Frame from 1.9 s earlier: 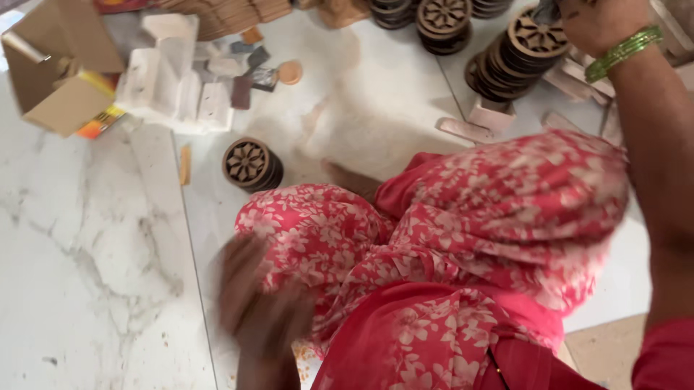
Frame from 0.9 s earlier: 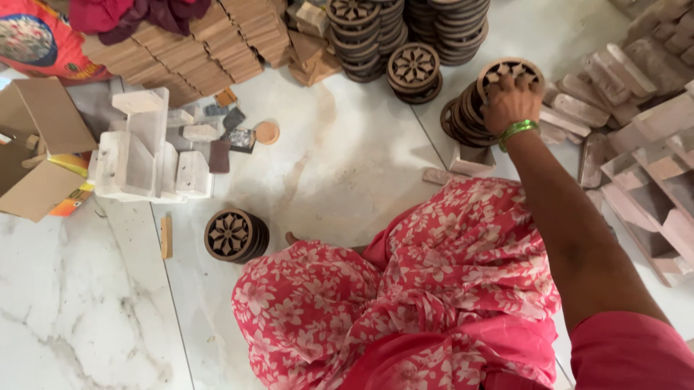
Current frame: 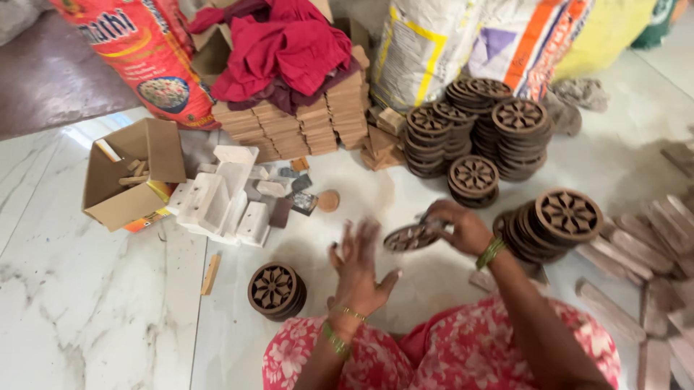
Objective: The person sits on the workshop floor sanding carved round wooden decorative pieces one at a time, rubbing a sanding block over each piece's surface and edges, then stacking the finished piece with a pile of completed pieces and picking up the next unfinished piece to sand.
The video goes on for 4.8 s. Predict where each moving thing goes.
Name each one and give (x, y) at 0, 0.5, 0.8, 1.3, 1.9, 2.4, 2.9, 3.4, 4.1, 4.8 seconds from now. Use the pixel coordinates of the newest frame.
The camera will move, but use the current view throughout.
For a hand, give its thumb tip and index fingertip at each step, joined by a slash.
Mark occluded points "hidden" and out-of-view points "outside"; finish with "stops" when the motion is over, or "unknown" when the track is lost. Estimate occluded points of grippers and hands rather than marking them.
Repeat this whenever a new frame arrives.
carved round wooden disc: (412, 237) (404, 276) (396, 285) (403, 277) (403, 278) (396, 281) (397, 277) (393, 284) stops
grey folded sandpaper piece: (433, 224) (424, 234) (391, 267) (417, 267) (420, 272) (398, 269) (409, 269) (396, 268) (394, 275) (394, 268)
left hand: (401, 277)/(376, 232) (397, 284)/(394, 278) (396, 289)/(392, 285) (395, 289)/(393, 283) (394, 290)/(392, 284) (391, 289)/(387, 284) (394, 291)/(386, 277) (388, 291)/(383, 290) (390, 292)/(385, 291) (391, 293)/(386, 285)
right hand: (431, 232)/(431, 219) (430, 246)/(421, 231) (412, 271)/(396, 262) (422, 273)/(414, 260) (420, 279)/(412, 268) (412, 271)/(399, 262) (415, 274)/(406, 265) (410, 272)/(395, 263) stops

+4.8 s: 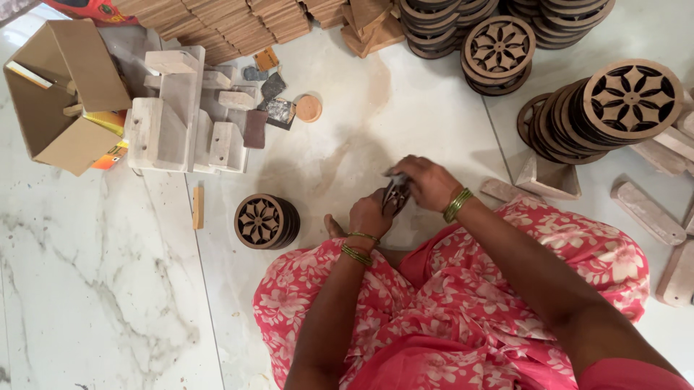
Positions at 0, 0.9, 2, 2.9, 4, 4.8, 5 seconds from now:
carved round wooden disc: (394, 196) (393, 203) (389, 187) (371, 180) (413, 196) (414, 197) (411, 202)
grey folded sandpaper piece: (396, 177) (387, 189) (449, 171) (451, 173) (424, 176) (414, 180) (403, 187)
left hand: (394, 202)/(388, 193) (393, 203)/(389, 198) (390, 187)/(384, 174) (361, 179)/(359, 172) (413, 200)/(411, 189) stops
right hand: (416, 178)/(399, 171) (416, 179)/(397, 176) (445, 172)/(441, 152) (446, 168)/(453, 148) (425, 172)/(419, 167) (427, 183)/(411, 170) (426, 187)/(407, 176)

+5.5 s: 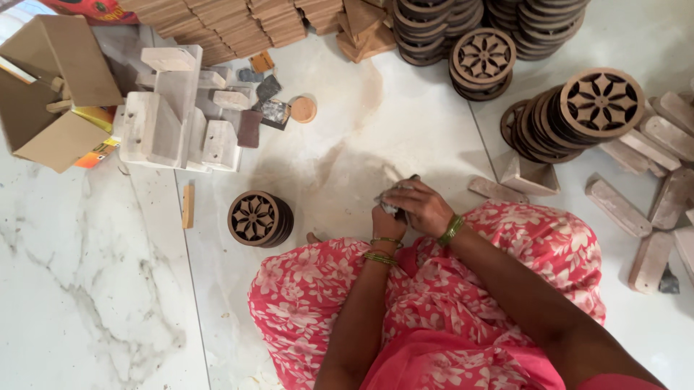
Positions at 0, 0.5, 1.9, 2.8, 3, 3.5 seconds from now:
grey folded sandpaper piece: (389, 204) (419, 182) (409, 172) (418, 173) (402, 180) (420, 176)
right hand: (405, 197)/(387, 194) (415, 177)/(408, 175) (418, 181)/(407, 173) (419, 173)/(411, 169) (412, 183)/(400, 180) (420, 177)/(415, 168)

